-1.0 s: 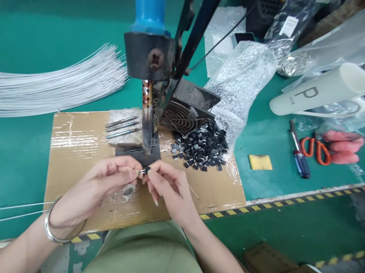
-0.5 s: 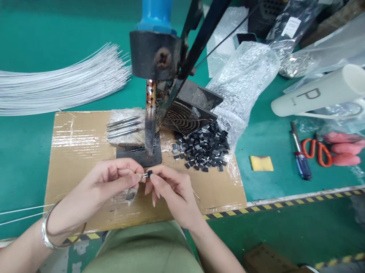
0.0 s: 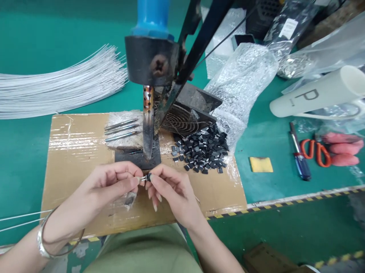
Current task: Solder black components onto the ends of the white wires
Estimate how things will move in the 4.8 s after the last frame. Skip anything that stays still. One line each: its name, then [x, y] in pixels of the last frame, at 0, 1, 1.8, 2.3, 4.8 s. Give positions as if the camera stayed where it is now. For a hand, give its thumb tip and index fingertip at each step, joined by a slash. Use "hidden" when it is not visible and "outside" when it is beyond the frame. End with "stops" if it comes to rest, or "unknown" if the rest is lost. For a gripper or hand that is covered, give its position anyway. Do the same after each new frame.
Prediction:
pair of white wires: [39, 216] [32, 233] [48, 211] [50, 210] [48, 202]
small black component: [148, 177] [146, 180] [147, 180] [147, 179] [144, 193]
yellow sponge: [261, 165] [261, 165] [261, 165] [261, 165] [155, 164]
left hand: [144, 176]/[142, 188] [142, 179]/[141, 187] [142, 177]/[140, 188] [144, 176]/[141, 188] [137, 172]/[130, 151]
right hand: [148, 174]/[149, 189] [148, 177]/[147, 190] [149, 178]/[150, 192] [148, 174]/[151, 190] [164, 161]/[171, 158]

